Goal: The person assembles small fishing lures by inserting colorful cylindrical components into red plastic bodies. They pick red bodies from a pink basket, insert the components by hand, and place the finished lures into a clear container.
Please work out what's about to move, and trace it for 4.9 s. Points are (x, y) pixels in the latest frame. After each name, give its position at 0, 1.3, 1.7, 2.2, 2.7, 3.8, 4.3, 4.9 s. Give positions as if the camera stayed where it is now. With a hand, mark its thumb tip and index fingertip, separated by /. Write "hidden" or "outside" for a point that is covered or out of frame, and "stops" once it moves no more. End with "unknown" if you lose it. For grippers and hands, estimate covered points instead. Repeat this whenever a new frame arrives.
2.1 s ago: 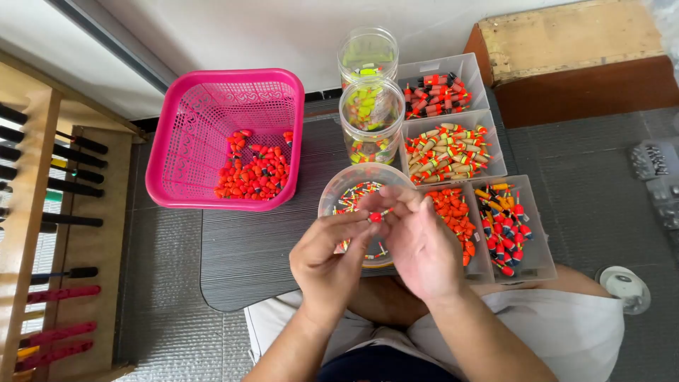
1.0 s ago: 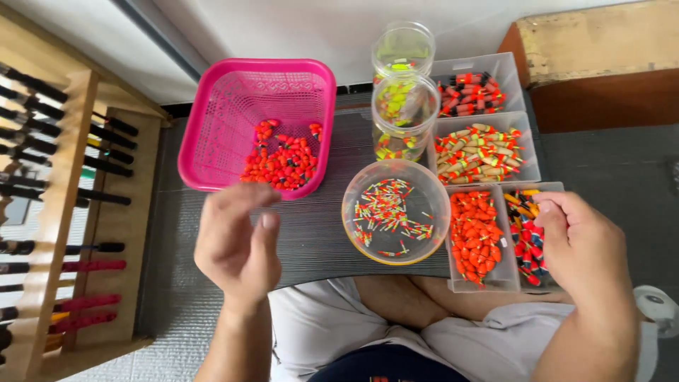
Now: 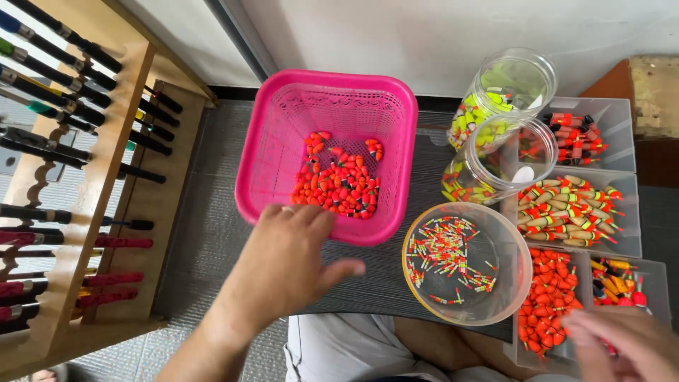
pink plastic basket: (327, 156) (330, 199) (334, 198) (332, 197) (335, 199) (318, 166) stops
red and navy float: hidden hidden hidden hidden hidden (429, 211) (483, 281) (492, 282)
red and navy float: hidden hidden hidden hidden hidden (420, 225) (477, 294) (503, 307)
left hand: (353, 244)/(326, 242) (351, 288)/(352, 286) (351, 288)/(352, 287) (350, 286)/(354, 286) (354, 289)/(358, 287) (341, 271)/(338, 224) (471, 307)/(486, 272) (492, 317)/(519, 299)
right hand: (600, 345)/(584, 306) (295, 165)/(301, 178) (353, 175)/(351, 175) (319, 171)/(306, 169) (335, 195)/(330, 198) (438, 187)/(404, 183) (495, 259)/(448, 240) (516, 262)/(454, 248)

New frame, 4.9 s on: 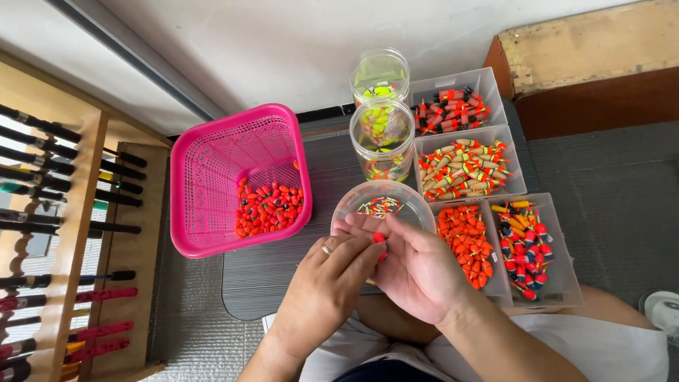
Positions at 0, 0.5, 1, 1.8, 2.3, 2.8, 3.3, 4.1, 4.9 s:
red and navy float: (379, 239) (384, 242) (384, 243) (382, 255) (378, 255) (392, 247) (382, 262) (383, 270) hidden
red and navy float: hidden hidden hidden hidden hidden (381, 245) (373, 261) (375, 269) hidden
red and navy float: (382, 255) (386, 265) (364, 259) (367, 254) (368, 258) (370, 246) (361, 259) (364, 268) (367, 271)
left hand: (366, 263)/(382, 243) (389, 267)/(386, 258) (371, 266)/(375, 256) (377, 263)/(378, 253) (374, 260)/(374, 249) (381, 253)/(383, 242) (375, 270)/(384, 264) (382, 281)/(386, 290) (385, 277)/(384, 290)
right hand: (388, 217)/(348, 219) (398, 226)/(357, 220) (393, 243)/(374, 229) (388, 259)/(380, 243) (390, 260)/(377, 244) (395, 258)/(392, 230) (385, 266)/(370, 250) (390, 273)/(368, 257) (371, 280)/(361, 267)

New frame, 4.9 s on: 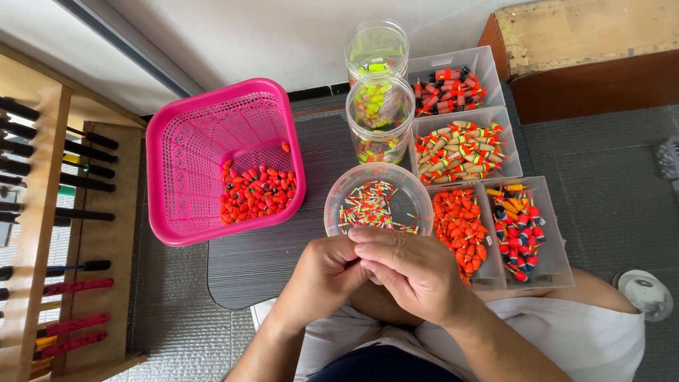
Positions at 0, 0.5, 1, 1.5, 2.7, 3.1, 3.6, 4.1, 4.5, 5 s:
red and navy float: hidden hidden (350, 220) (350, 211) (352, 211) (354, 212) (357, 214) (359, 217) (374, 223) (525, 210)
red and navy float: hidden hidden (343, 226) (343, 217) (348, 217) (349, 219) (355, 222) (355, 225) (369, 231) (344, 220)
red and navy float: (364, 254) (365, 255) (336, 235) (338, 226) (343, 226) (345, 228) (351, 231) (352, 232) (365, 239) (340, 230)
thin striped float stem: hidden hidden hidden hidden (361, 204) (355, 208) (360, 210) (362, 214) (377, 218) hidden
left hand: (383, 260)/(381, 274) (384, 252)/(383, 260) (357, 226)/(357, 210) (358, 215)/(354, 203) (357, 216)/(354, 203) (348, 216)/(353, 202) (350, 219)/(355, 207) (343, 222)/(357, 214) (366, 230)/(374, 212) (359, 220)/(357, 208)
right hand: (370, 264)/(360, 250) (380, 257)/(361, 248) (442, 193)/(437, 184) (402, 215)/(396, 221) (370, 199)/(364, 202) (362, 202)/(356, 199) (365, 209)/(366, 209) (369, 211)/(365, 200) (385, 218)/(382, 214) (524, 214)/(526, 198)

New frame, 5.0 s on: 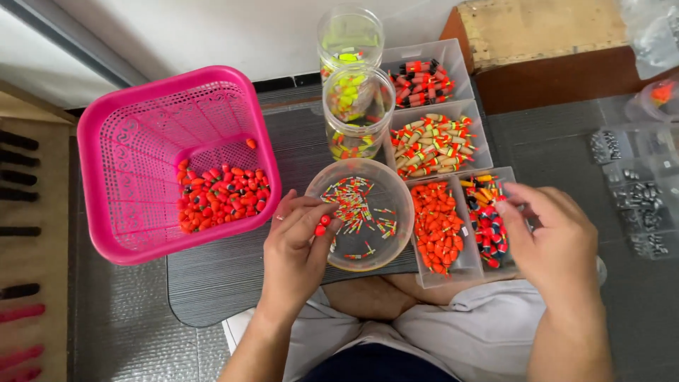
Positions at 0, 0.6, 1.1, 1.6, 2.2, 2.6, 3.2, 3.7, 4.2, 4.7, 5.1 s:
red and navy float: (325, 221) (323, 218) (325, 218) (327, 219) (333, 220) (339, 226) (342, 228) (527, 201) hidden hidden hidden
red and navy float: (320, 231) (319, 228) (321, 226) (323, 228) (330, 229) (336, 233) (336, 236) (328, 241) (327, 235) stops
thin striped float stem: hidden hidden hidden (345, 208) (335, 216) (339, 220) (347, 225) hidden hidden hidden hidden
left hand: (340, 220)/(338, 207) (336, 217)/(332, 202) (338, 217)/(334, 202) (341, 219)/(336, 204) (340, 220)/(337, 209) (339, 221)/(338, 212) (354, 234)/(350, 218) (348, 240)/(352, 212) (341, 227)/(340, 208) stops
right hand: (500, 205)/(501, 189) (370, 221)/(376, 224) (366, 221)/(373, 222) (351, 212)/(350, 205) (342, 212)/(339, 210) (344, 214)/(335, 225) (355, 225)/(342, 215) (545, 195)/(535, 192) (387, 229)/(388, 234) (359, 234)/(362, 237) (352, 221)/(343, 201)

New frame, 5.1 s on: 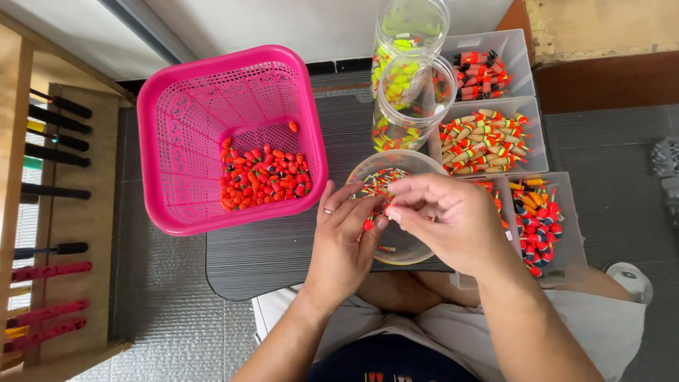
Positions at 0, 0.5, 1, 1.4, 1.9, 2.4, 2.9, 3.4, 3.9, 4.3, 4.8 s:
pink plastic basket: (232, 140) (232, 140) (232, 140) (232, 140) (232, 140) (232, 140) (232, 140) (248, 170) (257, 175) stops
red and navy float: (368, 225) (367, 222) (372, 227) (375, 225) (415, 205) (458, 221) hidden hidden hidden hidden hidden
thin striped float stem: (386, 211) (377, 219) (380, 225) (384, 225) hidden hidden hidden hidden hidden hidden hidden
left hand: (385, 218)/(383, 197) (378, 219)/(376, 214) (387, 226)/(378, 225) (388, 224)/(378, 222) (396, 240)/(376, 176) (323, 301)/(351, 211) (178, 211)/(131, 182) (194, 253)/(169, 225) (200, 259)/(176, 230) stops
right hand: (395, 216)/(389, 195) (383, 215)/(379, 215) (389, 217)/(385, 225) (389, 216)/(388, 222) (431, 194)/(416, 189) (507, 193)/(455, 179) (546, 222)/(536, 207) (283, 227)/(275, 226) (263, 176)/(267, 166) (269, 197)/(268, 193) (233, 170)/(230, 174)

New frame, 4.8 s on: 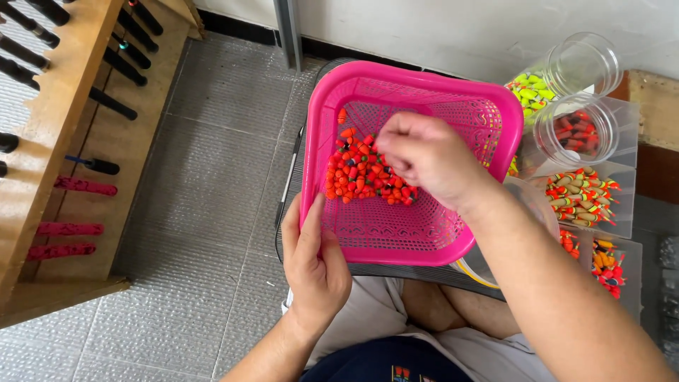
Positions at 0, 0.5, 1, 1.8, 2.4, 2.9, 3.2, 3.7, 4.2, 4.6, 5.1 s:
handful of red and navy float bodies: hidden hidden hidden (375, 135) (401, 140) (425, 145) (440, 148) (428, 150) (416, 152) hidden hidden
right hand: (382, 149)/(379, 152) (366, 164)/(366, 168) (371, 167)/(370, 173) (379, 143)/(386, 152) (387, 204)/(382, 203) (374, 195)/(377, 196) (416, 126)/(423, 149) (416, 191)/(419, 200) (417, 158)/(406, 167) (414, 172)/(408, 180) (391, 176)/(399, 179)

